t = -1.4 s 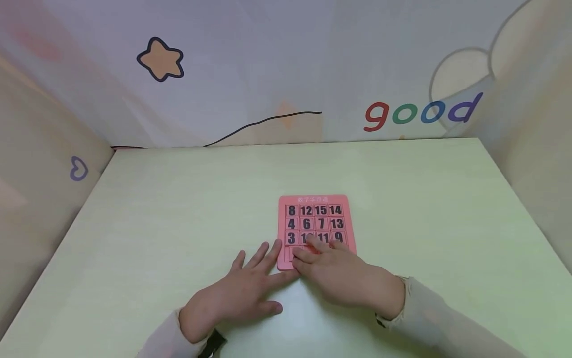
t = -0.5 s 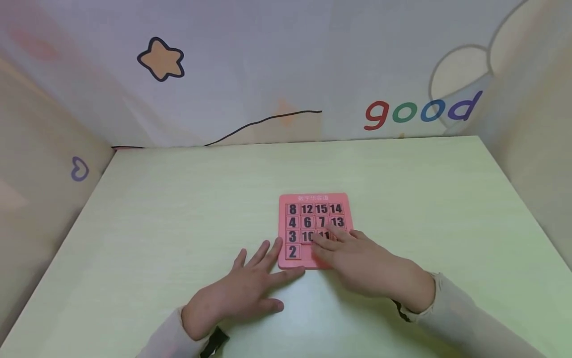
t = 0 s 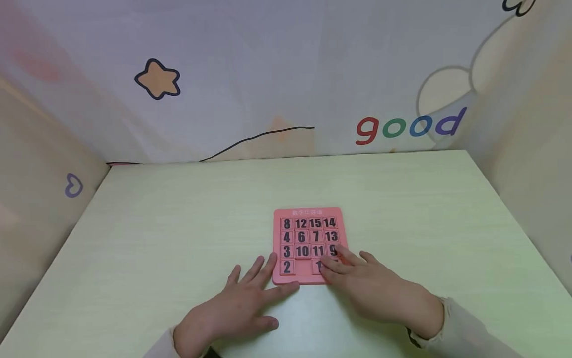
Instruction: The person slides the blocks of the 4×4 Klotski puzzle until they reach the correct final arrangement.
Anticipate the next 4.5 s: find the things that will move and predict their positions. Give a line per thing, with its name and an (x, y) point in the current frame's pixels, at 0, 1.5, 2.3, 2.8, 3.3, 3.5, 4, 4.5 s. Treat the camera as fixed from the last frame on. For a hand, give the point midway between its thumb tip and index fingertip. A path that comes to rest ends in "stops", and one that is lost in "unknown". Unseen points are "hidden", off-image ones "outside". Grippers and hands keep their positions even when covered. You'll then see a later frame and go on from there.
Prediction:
pink number 5 tile: hidden (335, 266) (320, 267) stops
pink number 9 tile: (333, 250) (333, 250) (333, 250) (333, 250) (333, 251) (333, 251) (334, 264) (334, 267)

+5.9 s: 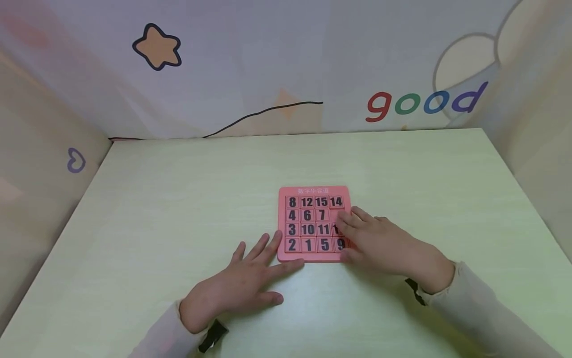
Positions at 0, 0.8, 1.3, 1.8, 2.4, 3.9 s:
pink number 14 tile: (336, 201) (337, 215) hidden hidden (338, 215) (338, 215)
pink number 15 tile: (322, 202) (322, 202) (322, 202) (325, 202) (336, 202) (336, 201)
right hand: (337, 235) (335, 233) (328, 224) (323, 215) (333, 214) (338, 205)

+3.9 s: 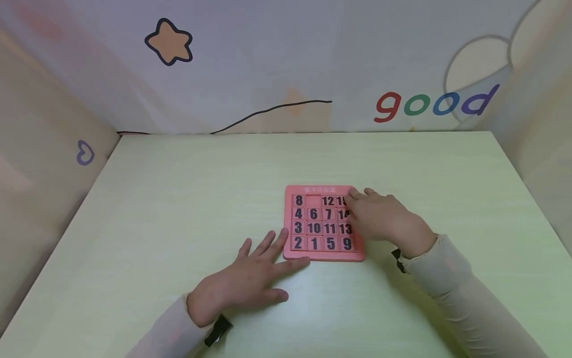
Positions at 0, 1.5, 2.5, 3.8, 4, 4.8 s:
pink number 8 tile: (299, 200) (314, 200) hidden (313, 200) stops
pink number 4 tile: (299, 214) (299, 214) (299, 203) stops
pink number 3 tile: (298, 228) (298, 228) (298, 228) (298, 225) (298, 215) (299, 213)
right hand: (344, 205) (318, 210) (303, 216) (304, 237) (304, 233) (307, 249)

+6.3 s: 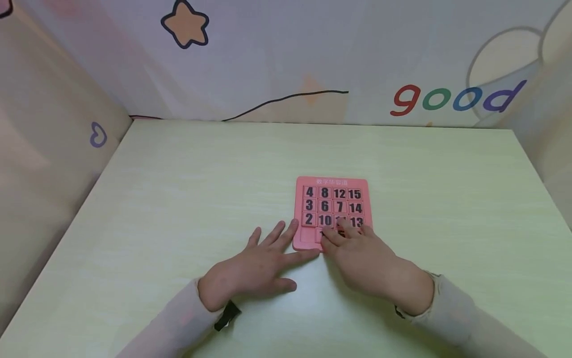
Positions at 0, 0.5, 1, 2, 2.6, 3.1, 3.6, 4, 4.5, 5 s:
pink number 1 tile: (323, 236) (308, 235) stops
pink number 9 tile: hidden (358, 237) (358, 237) (358, 237) (358, 237) (343, 237) stops
pink number 13 tile: (357, 222) (357, 222) (357, 222) (357, 222) (357, 222) (357, 222) (356, 223) (357, 225) (358, 238) (358, 237)
right hand: (329, 246) (317, 246) (337, 239) (337, 247) (369, 250) (355, 250) (356, 238) (358, 238) (360, 251) (358, 226)

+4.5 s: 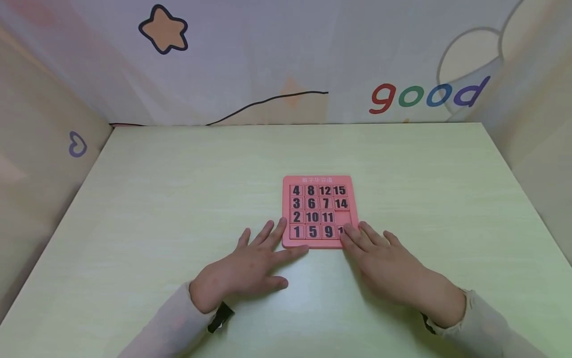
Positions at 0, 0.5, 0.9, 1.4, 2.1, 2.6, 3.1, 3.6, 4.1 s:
pink number 14 tile: (341, 204) (341, 204) (341, 205) (342, 217) stops
pink number 15 tile: (340, 190) (340, 190) (340, 190) (340, 190) (339, 191) (340, 204) stops
pink number 12 tile: (325, 190) (325, 190) (325, 190) (325, 190) (325, 190) (325, 190) (325, 190) (327, 191) (339, 190)
right hand: (347, 245) (344, 221) (346, 218) (348, 230) (344, 205) (343, 216) (335, 211) (328, 205) (341, 204)

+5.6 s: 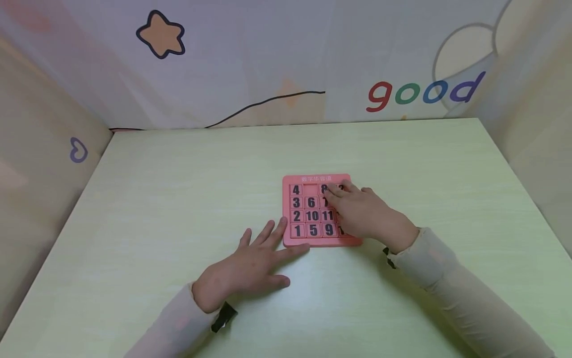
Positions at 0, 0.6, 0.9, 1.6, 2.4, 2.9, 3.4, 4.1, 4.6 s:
pink number 2 tile: (297, 216) (297, 216) (297, 216) (297, 216) (297, 216) (297, 216) (297, 213) (297, 203) (296, 203)
pink number 4 tile: (296, 190) (296, 190) (304, 190) (311, 190) stops
pink number 3 tile: (296, 203) (296, 203) (296, 203) (296, 203) (296, 191) stops
right hand: (329, 200) (303, 201) (312, 201) (313, 202) (302, 204) (303, 219) (305, 226) (303, 218) (309, 235)

